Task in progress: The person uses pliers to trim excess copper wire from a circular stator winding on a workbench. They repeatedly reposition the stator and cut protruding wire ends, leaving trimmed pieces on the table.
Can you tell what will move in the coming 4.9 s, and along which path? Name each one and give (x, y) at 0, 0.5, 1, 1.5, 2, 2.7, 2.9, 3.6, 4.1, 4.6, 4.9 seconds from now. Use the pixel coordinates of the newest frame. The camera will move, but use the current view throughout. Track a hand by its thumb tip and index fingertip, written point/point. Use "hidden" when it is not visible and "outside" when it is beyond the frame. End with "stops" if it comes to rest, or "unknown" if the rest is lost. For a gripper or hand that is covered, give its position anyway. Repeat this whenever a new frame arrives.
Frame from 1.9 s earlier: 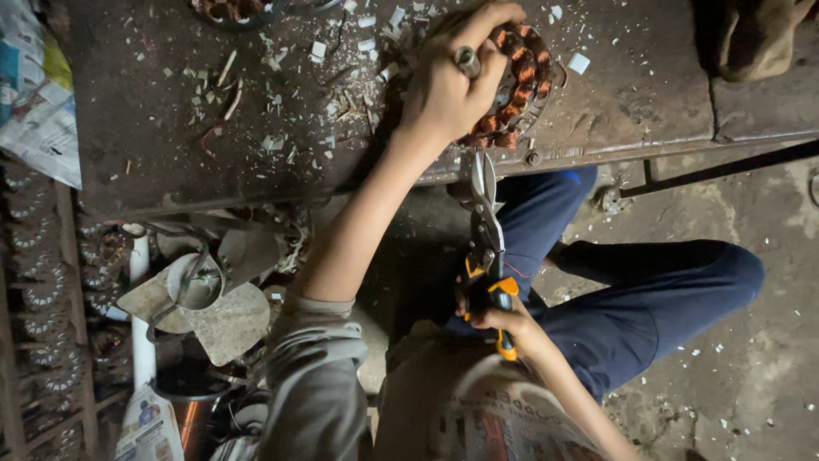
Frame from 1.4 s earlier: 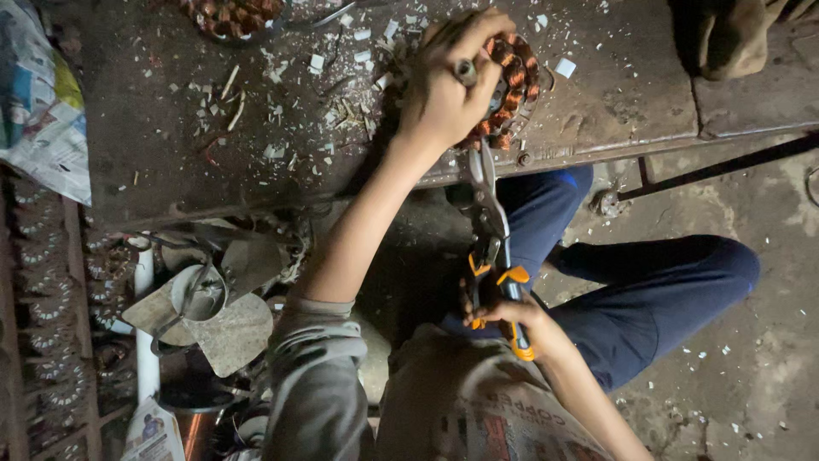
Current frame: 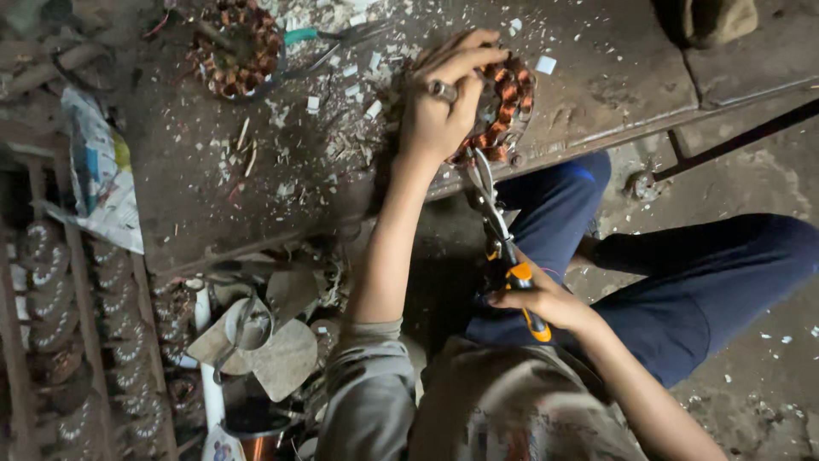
copper-wound stator with shaft: (479, 102) (473, 90) (476, 80) (474, 84) (476, 76) (479, 66) (477, 66) (495, 95) (499, 67) (496, 81) (489, 87)
orange-handled metal snips: (502, 246) (477, 224) (514, 236) (511, 223) (474, 217) (505, 228) (514, 233) (481, 219) (498, 224) (522, 249) (525, 226)
left hand: (467, 67)/(497, 54) (460, 44)/(488, 31) (472, 46)/(495, 3) (469, 60)/(496, 27) unknown
right hand: (498, 304)/(488, 252) (466, 248)/(480, 234) (517, 301)/(498, 278) (514, 285)/(515, 240) (459, 242)/(479, 211) (505, 292)/(486, 276) (516, 295)/(495, 282) (481, 253)/(503, 207) (490, 266)/(506, 224) (520, 318)/(506, 314) (525, 288)/(514, 274)

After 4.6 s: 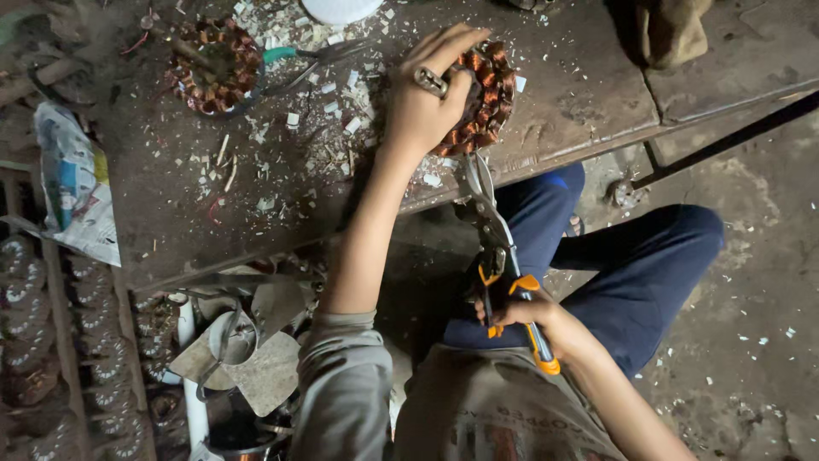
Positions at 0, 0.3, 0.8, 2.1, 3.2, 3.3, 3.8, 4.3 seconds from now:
copper-wound stator with shaft: (461, 97) (456, 103) (472, 108) (439, 103) (437, 91) (431, 81) (442, 100) (442, 101)
orange-handled metal snips: (499, 251) (502, 231) (468, 229) (489, 257) (459, 226) (463, 232) (491, 247) (487, 237)
left hand: (456, 70)/(476, 38) (459, 80)/(476, 50) (460, 75)/(493, 55) (431, 77)/(444, 36) (422, 61)/(435, 35) (420, 53)/(431, 22) (435, 76)/(448, 32) (433, 83)/(450, 46)
right hand: (503, 318)/(489, 316) (506, 289)/(495, 279) (450, 255)/(466, 225) (499, 314)/(483, 307) (455, 234)/(477, 204) (460, 245)/(478, 218) (494, 303)/(482, 291) (488, 285)/(492, 253)

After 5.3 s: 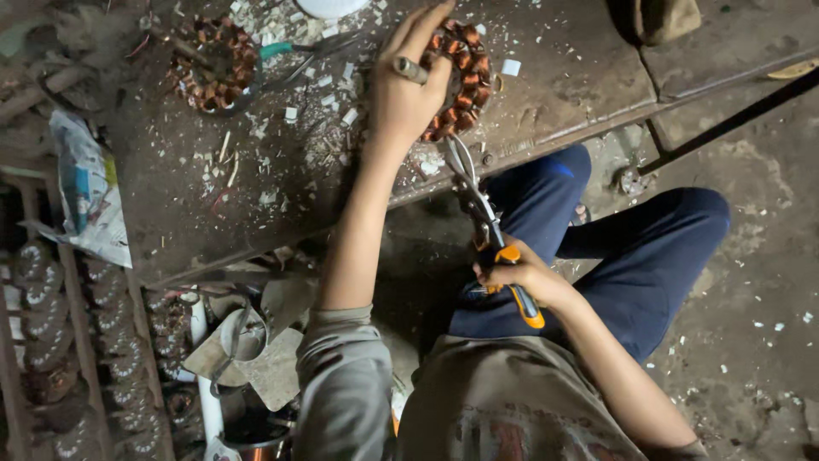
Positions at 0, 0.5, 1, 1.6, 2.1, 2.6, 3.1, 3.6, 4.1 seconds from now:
copper-wound stator with shaft: (435, 79) (437, 91) (426, 47) (446, 68) (447, 70) (451, 80) (455, 90) (410, 82) (404, 74)
orange-handled metal snips: (486, 225) (486, 219) (480, 195) (497, 214) (480, 211) (473, 199) (472, 208) (477, 223) (466, 216)
left hand: (432, 59)/(440, 3) (423, 70)/(439, 25) outside (434, 43)/(446, 2) (436, 56)/(448, 22) unknown
right hand: (488, 281)/(476, 255) (502, 259)/(507, 235) (480, 188)/(492, 162) (502, 260)/(487, 256) (478, 243)/(492, 205) (461, 237)/(469, 200) (465, 233)/(485, 205) (470, 265)/(482, 218) (486, 249)/(487, 207)

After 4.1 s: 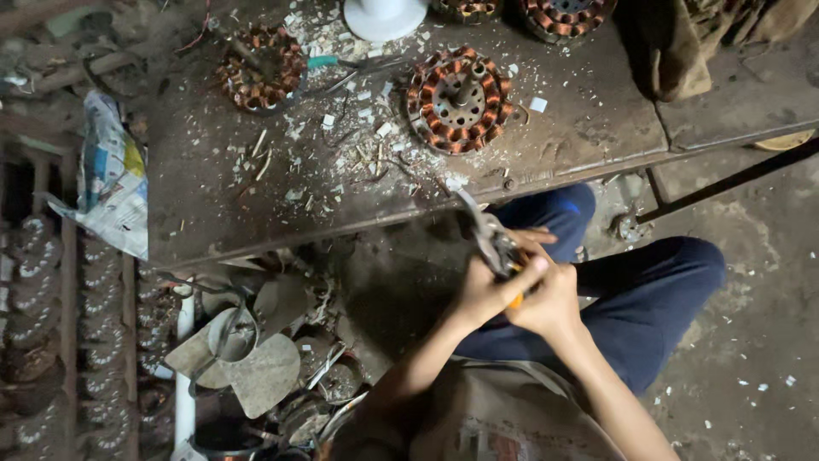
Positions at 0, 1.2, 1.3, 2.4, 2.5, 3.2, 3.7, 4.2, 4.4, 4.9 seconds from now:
copper-wound stator with shaft: (458, 100) (463, 99) (465, 99) (458, 130) (459, 128) (457, 99) (433, 142) stops
orange-handled metal snips: (494, 246) (508, 235) (511, 234) (519, 251) (519, 252) (497, 229) (527, 246) (577, 260) stops
left hand: (539, 270)/(538, 245) (490, 72)/(471, 57) (487, 72)/(477, 46) (459, 109)/(467, 65) (459, 105)/(472, 65) (458, 74)/(476, 41) (555, 363)/(568, 370) (614, 395)/(630, 386) (636, 407)/(654, 392) (546, 312)/(558, 290)
right hand: (507, 282)/(514, 241) (512, 297)/(516, 301) (511, 295)/(516, 303) (531, 310)/(532, 285) (530, 310)/(532, 284) (489, 275)/(502, 239) (519, 302)/(518, 276) (537, 307)/(529, 279) stops

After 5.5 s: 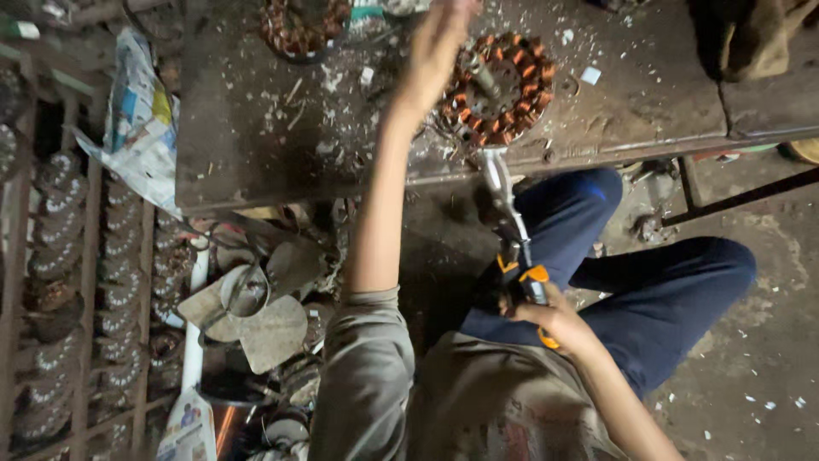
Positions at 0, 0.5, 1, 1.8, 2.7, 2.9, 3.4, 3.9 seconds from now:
orange-handled metal snips: (512, 243) (513, 230) (524, 236) (542, 243) (524, 268) (520, 259) (533, 233) (526, 230)
left hand: (462, 17)/(476, 3) (526, 28)/(506, 46) (511, 29)/(489, 55) (510, 26)/(488, 82) (506, 21)/(494, 70) (509, 25)/(499, 74) (489, 23)/(491, 69) (434, 44)/(450, 62)
right hand: (518, 313)/(510, 301) (519, 301)/(505, 291) (536, 287)/(535, 251) (558, 298)/(547, 267) (520, 329)/(532, 287) (525, 320)/(516, 313) (540, 281)/(535, 249) (529, 262)/(535, 240)

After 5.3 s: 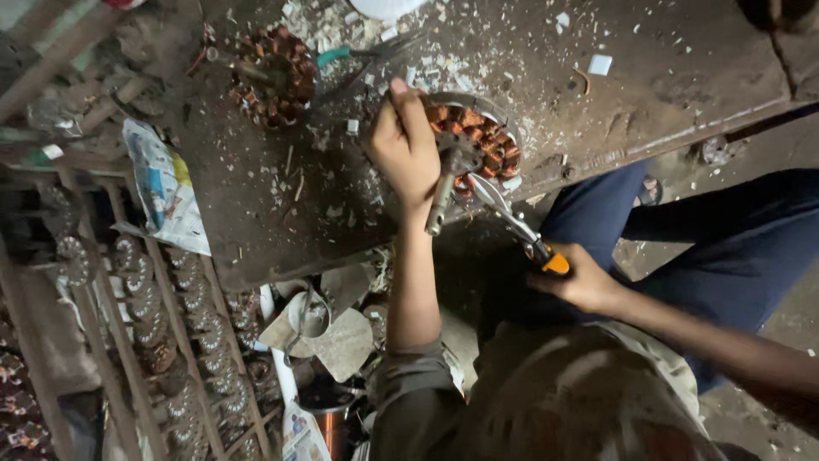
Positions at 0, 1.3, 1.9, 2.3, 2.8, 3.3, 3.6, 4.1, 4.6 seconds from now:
copper-wound stator with shaft: (463, 146) (482, 140) (476, 128) (476, 128) (476, 128) (476, 128) (476, 128) (457, 133) (462, 137)
orange-handled metal snips: (530, 238) (551, 246) (561, 260) (568, 274) (561, 259) (550, 261) (564, 262) (544, 258) (543, 260)
left hand: (400, 89)/(424, 98) (477, 53)/(475, 85) (438, 217)/(439, 204) (567, 313)/(587, 311) (572, 277)/(604, 288) (567, 281)/(586, 299) (567, 291)/(597, 288) (451, 66)/(451, 78) (453, 79)/(449, 66)
right hand: (533, 282)/(533, 259) (561, 303)/(551, 287) (581, 323)/(561, 327) (569, 331)/(537, 337) (579, 340)/(566, 335) (560, 303)/(565, 322) (568, 310)/(558, 342) (550, 315)/(553, 323) (556, 332)/(553, 325)

